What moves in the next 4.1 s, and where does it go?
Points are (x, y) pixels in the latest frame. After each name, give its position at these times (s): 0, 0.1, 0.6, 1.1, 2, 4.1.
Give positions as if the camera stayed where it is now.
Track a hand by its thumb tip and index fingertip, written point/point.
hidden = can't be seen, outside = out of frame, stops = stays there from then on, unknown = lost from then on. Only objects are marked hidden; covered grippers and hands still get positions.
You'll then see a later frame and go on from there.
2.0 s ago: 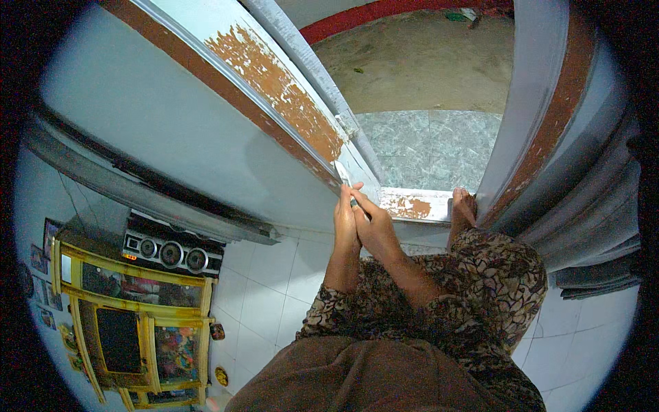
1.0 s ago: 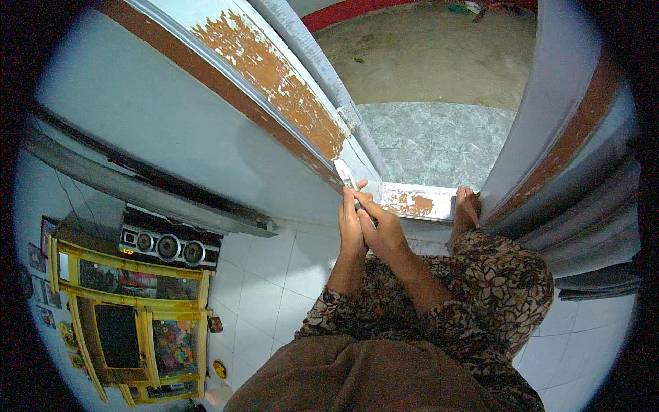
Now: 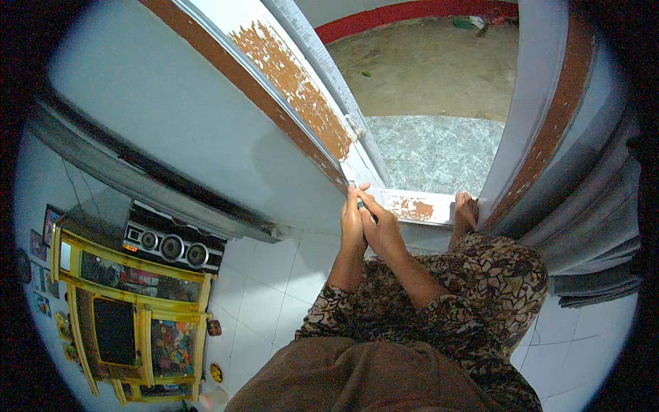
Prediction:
left hand: (347, 189)/(367, 186) (345, 192)/(365, 188) (344, 194)/(365, 189) (345, 193)/(365, 189) (343, 194)/(365, 189) (294, 211)/(295, 189)

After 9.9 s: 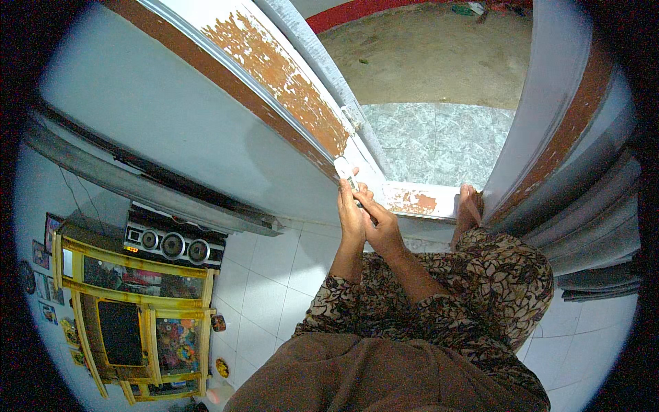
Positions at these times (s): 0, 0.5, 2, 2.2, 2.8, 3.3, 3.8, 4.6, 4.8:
paint scraper knife with teal handle: (352, 182) (351, 182) (349, 181) (348, 181) (350, 179) (361, 182) (368, 180) stops
left hand: (338, 181)/(357, 170) (337, 180)/(355, 170) (335, 176)/(353, 170) (335, 176)/(353, 171) (336, 171)/(354, 169) (350, 172)/(365, 169) (361, 172)/(377, 168) stops
right hand: (363, 214)/(357, 193) (362, 213)/(356, 193) (358, 210)/(353, 189) (357, 211)/(352, 188) (357, 205)/(351, 185) (364, 201)/(361, 182) (371, 197)/(368, 179) (365, 199)/(369, 178) (365, 200)/(367, 179)

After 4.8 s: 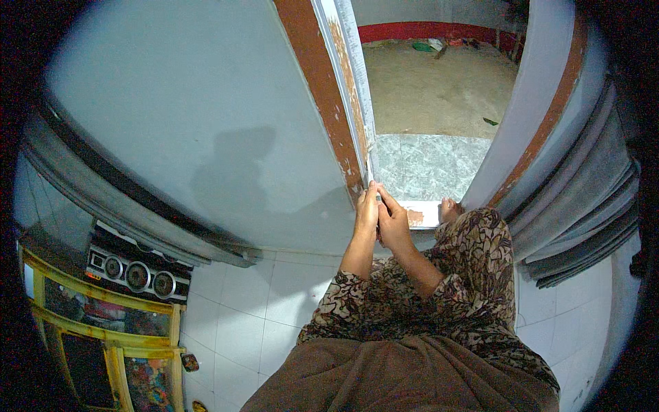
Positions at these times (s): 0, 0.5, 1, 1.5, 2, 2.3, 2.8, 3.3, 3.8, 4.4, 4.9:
paint scraper knife with teal handle: (375, 187) (375, 188) (374, 189) (374, 188) (375, 186) (374, 186) (372, 188) (366, 194) stops
left hand: (370, 181)/(382, 185) (368, 180)/(380, 184) (368, 180)/(378, 186) (367, 178)/(378, 184) (368, 179)/(378, 184) (367, 179)/(379, 184) (364, 183)/(374, 186) (360, 193)/(371, 191) stops

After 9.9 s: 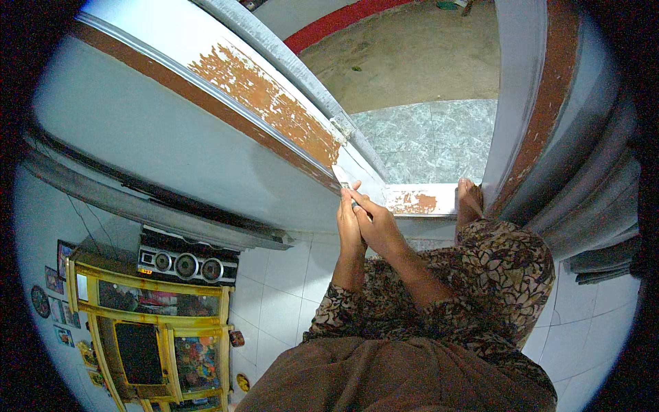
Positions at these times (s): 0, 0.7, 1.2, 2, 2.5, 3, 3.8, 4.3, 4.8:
paint scraper knife with teal handle: (347, 190) (346, 189) (345, 177) (344, 166) (368, 171) (361, 176) (350, 165) (336, 177) (342, 171)
left hand: (340, 192)/(359, 184) (339, 189)/(358, 182) (338, 177)/(358, 173) (335, 166)/(353, 165) (285, 112)/(267, 77) (333, 154)/(328, 121) (310, 108)/(305, 92) (316, 113)/(315, 110) (315, 112)/(313, 108)
right hand: (358, 210)/(351, 192) (357, 208)/(350, 190) (356, 195)/(348, 178) (350, 182)/(347, 169) (373, 168)/(370, 154) (369, 174)/(373, 159) (352, 186)/(352, 170) (341, 197)/(342, 180) (341, 191)/(343, 176)

